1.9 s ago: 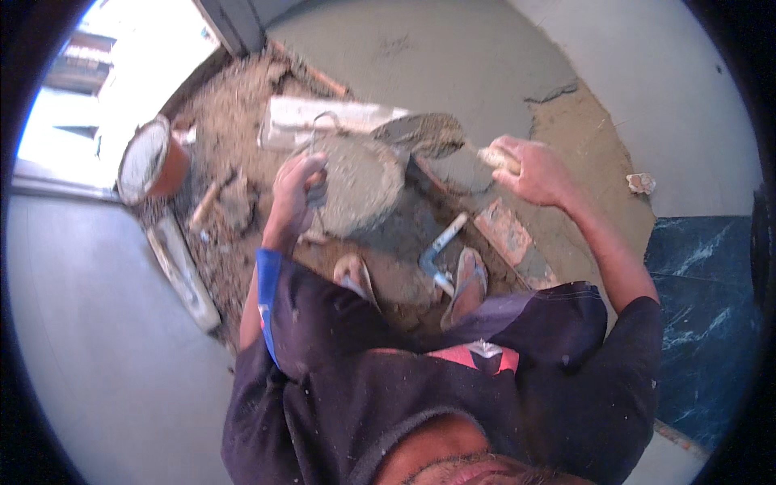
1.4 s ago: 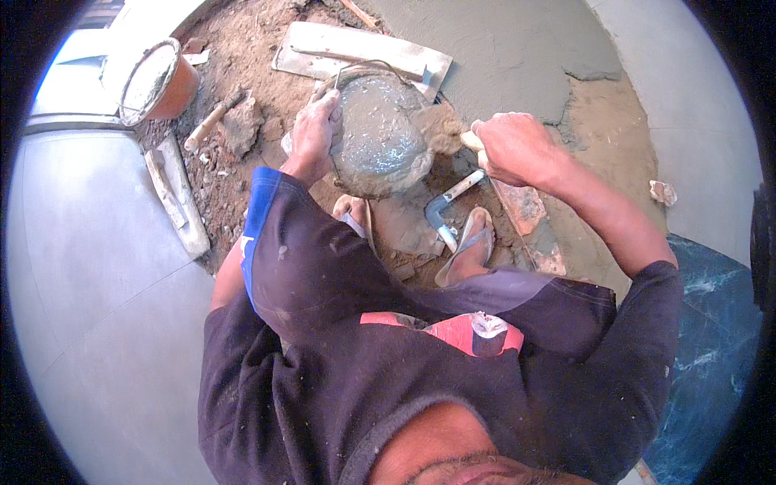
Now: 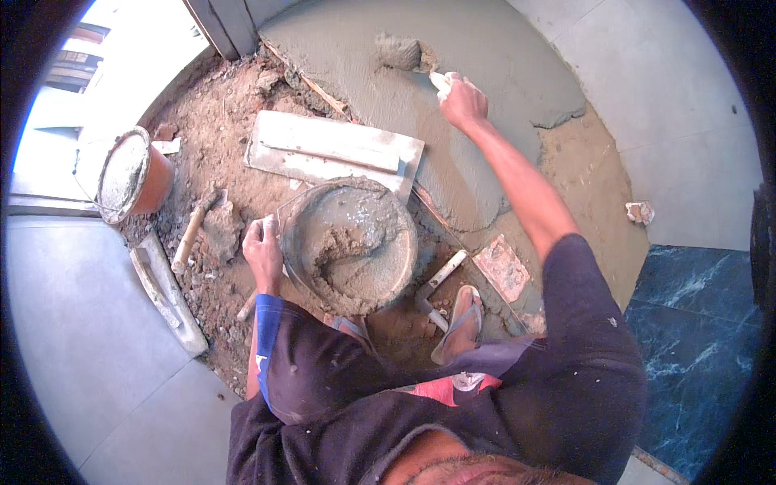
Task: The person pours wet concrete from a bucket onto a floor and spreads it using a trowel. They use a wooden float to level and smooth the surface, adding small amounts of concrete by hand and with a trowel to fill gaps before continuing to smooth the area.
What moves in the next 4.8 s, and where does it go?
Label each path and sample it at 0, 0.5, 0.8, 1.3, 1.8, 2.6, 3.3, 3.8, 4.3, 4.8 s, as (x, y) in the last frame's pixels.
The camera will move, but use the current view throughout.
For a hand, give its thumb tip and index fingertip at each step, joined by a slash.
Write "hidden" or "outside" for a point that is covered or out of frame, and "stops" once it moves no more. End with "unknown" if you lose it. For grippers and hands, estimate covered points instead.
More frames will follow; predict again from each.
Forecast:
pointed trowel with wooden handle: (412, 61) (355, 168) (366, 252) (382, 265) stops
large rectangular wooden float: (336, 152) (336, 152) (336, 152) (333, 152) (371, 85) (409, 73) (517, 115) (421, 78) (436, 87) (537, 127)
left hand: (269, 219)/(273, 226) (266, 221)/(276, 227) (250, 223)/(263, 229) (271, 204)/(282, 213) (273, 209)/(279, 223) (263, 193)/(254, 191) (270, 189)/(260, 188) (264, 191)/(254, 192) stops
right hand: (447, 94)/(453, 80) (425, 187)/(422, 163) (444, 259)/(432, 234) (353, 169)/(358, 150) (402, 102)/(406, 87) (406, 72)/(423, 70) (519, 106)/(521, 115) (412, 66)/(414, 79) (432, 87)/(444, 88) (533, 117)/(538, 128)

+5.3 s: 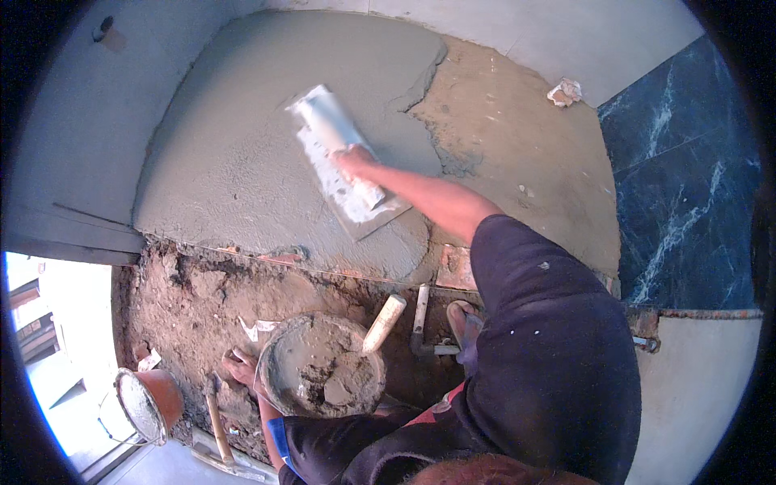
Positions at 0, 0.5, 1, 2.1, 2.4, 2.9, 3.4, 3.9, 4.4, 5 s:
worn cement-caked bucket with wire handle: (321, 367) (321, 367) (321, 367) (338, 376) (329, 397) (317, 367) (488, 98) (485, 100) (469, 82) (468, 84)
pointed trowel with wooden handle: (360, 361) (360, 361) (360, 361) (364, 357) (351, 339) (486, 188) (466, 194) stops
large rectangular wooden float: (346, 161) (272, 219) (244, 309) (239, 350) stops
left hand: (234, 348)/(230, 351) (234, 359)/(242, 354) (261, 391)/(257, 381) (281, 390)/(296, 399) (256, 410)/(272, 418) (203, 389)/(237, 371) outside/(471, 7) (498, 3)/(494, 17) (452, 55)/(447, 59) (450, 74)/(449, 79)
right hand: (333, 155)/(350, 158) (280, 232)/(284, 205) (261, 332)/(255, 315) (400, 338)/(384, 322) (454, 294)/(434, 275) (528, 199)/(524, 188) (427, 164)/(414, 180) (493, 106)/(477, 111) (518, 60)/(509, 70) (495, 46)/(500, 52)

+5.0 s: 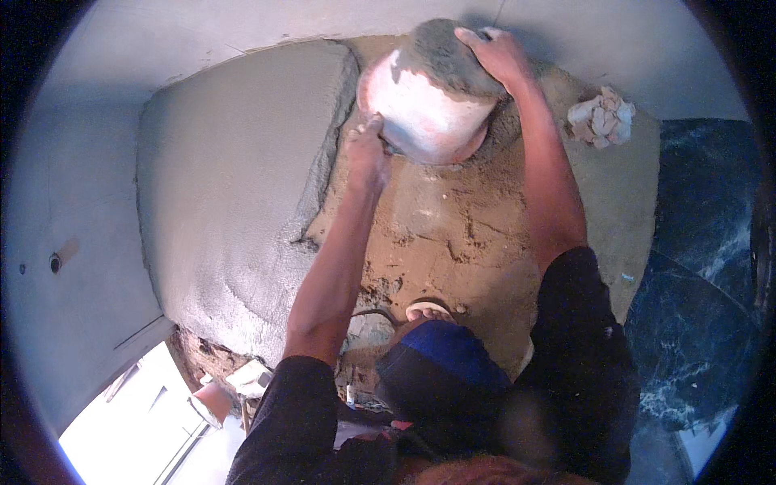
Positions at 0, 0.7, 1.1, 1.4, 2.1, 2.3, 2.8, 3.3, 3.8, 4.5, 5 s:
worn cement-caked bucket with wire handle: (430, 95) (423, 105) (397, 203) (399, 228) (382, 254) (353, 267) (190, 383) (204, 415) (195, 401) hidden hidden
pointed trowel with wooden handle: (373, 330) (373, 330) (373, 330) (373, 330) (373, 330) (373, 330) (372, 324) (366, 316) (305, 303) (318, 317) (285, 328)
left hand: (373, 117)/(376, 122) (374, 135)/(378, 130) (349, 228)/(351, 217) (362, 266)/(364, 254) (357, 241)/(358, 234) (328, 252)/(326, 255) (212, 371)/(201, 381) (212, 409)/(202, 414) (191, 400)/(182, 400) (193, 418)/(200, 423) (199, 418)/(206, 417)
right hand: (457, 35)/(483, 31) (440, 37)/(457, 22) (448, 175)/(466, 120) (423, 217)/(431, 176) (443, 197)/(438, 186) (448, 188)/(442, 171) (389, 312)/(392, 296) (422, 327)/(406, 306) (361, 305)/(361, 292) (368, 321)/(374, 322) (332, 323)/(343, 322)

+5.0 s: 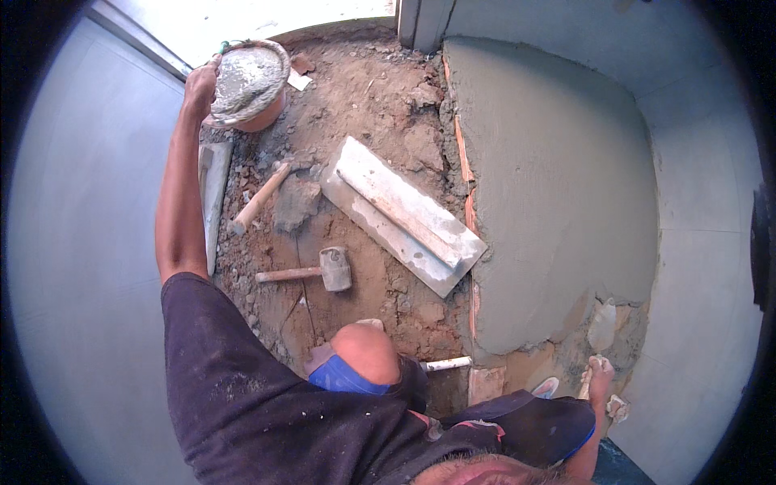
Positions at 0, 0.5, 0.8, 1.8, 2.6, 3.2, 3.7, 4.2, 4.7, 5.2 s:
pointed trowel with wooden handle: (601, 333) (648, 382) (640, 477) (611, 439) (623, 379) (621, 382) (624, 387) (629, 371) (641, 346) (644, 347)
orange bucket with green handle grip: (250, 85) (244, 166) (238, 199) (603, 392) (599, 394) (581, 390) (601, 396) stops
left hand: (219, 55)/(220, 73) (201, 146)/(205, 170) (163, 183)/(176, 200) (620, 427)/(607, 446) (614, 405)/(603, 403) (605, 370)/(597, 360) (627, 384)/(627, 367) (622, 388)/(620, 372) (620, 387)/(619, 370) (625, 389)/(625, 371)
right hand: (595, 358)/(593, 362) (642, 400)/(639, 400) outside (596, 456)/(594, 454) (609, 386)/(606, 388) (609, 387)/(606, 389) (611, 386)/(604, 387) (623, 367)/(619, 366) (634, 348)/(625, 350) (636, 350)/(629, 356)

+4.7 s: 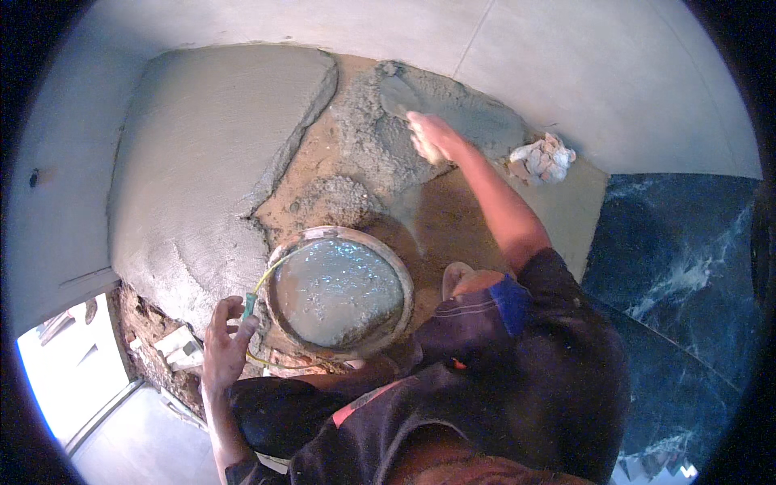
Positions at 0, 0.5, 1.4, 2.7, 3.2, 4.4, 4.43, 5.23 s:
pointed trowel with wooden handle: (403, 103) (425, 86) (471, 133) (357, 87) (366, 73) (423, 86) (428, 88) (516, 140)
orange bucket with green handle grip: (337, 293) (339, 290) (336, 294) (322, 294) (325, 289) (331, 292) (331, 292) (345, 292)
left hand: (254, 318)/(241, 301) (256, 315)/(242, 294) (259, 327)/(243, 307) (266, 340)/(241, 313) (264, 341)/(240, 312) (260, 335)/(234, 308) stops
right hand: (411, 112)/(412, 127) (435, 97)/(447, 111) (471, 142)/(457, 157) (378, 100)/(389, 97) (381, 83)/(401, 93) (437, 95)/(453, 111) (443, 98)/(459, 113) (500, 162)/(503, 170)

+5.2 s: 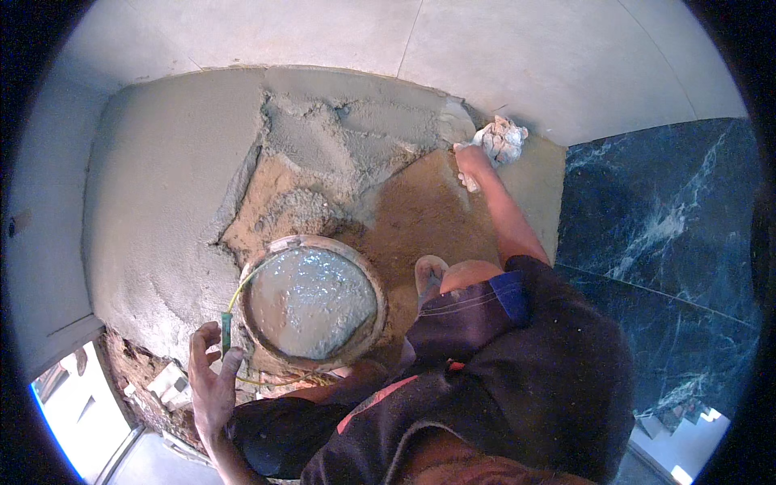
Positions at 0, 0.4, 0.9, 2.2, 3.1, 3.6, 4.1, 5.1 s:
pointed trowel with wooden handle: (457, 127) (422, 117) (449, 127) (372, 113) (277, 146) (287, 82) (334, 155) (385, 161)
orange bucket with green handle grip: (312, 302) (306, 307) (308, 305) (307, 306) (293, 308) (293, 301) (296, 304) (311, 304)
left hand: (234, 359)/(213, 333) (231, 357)/(211, 334) (232, 352)/(213, 331) (231, 346)/(211, 323) (238, 353)/(216, 330) (244, 349)/(218, 325) (245, 355)/(221, 330) (223, 325)/(231, 322)
right hand: (446, 151)/(450, 159) (417, 145)/(427, 153) (438, 144)/(434, 156) (371, 122)/(364, 134) (295, 148)/(304, 159) (303, 97)/(315, 92) (358, 155)/(367, 160) (409, 186)/(422, 180)

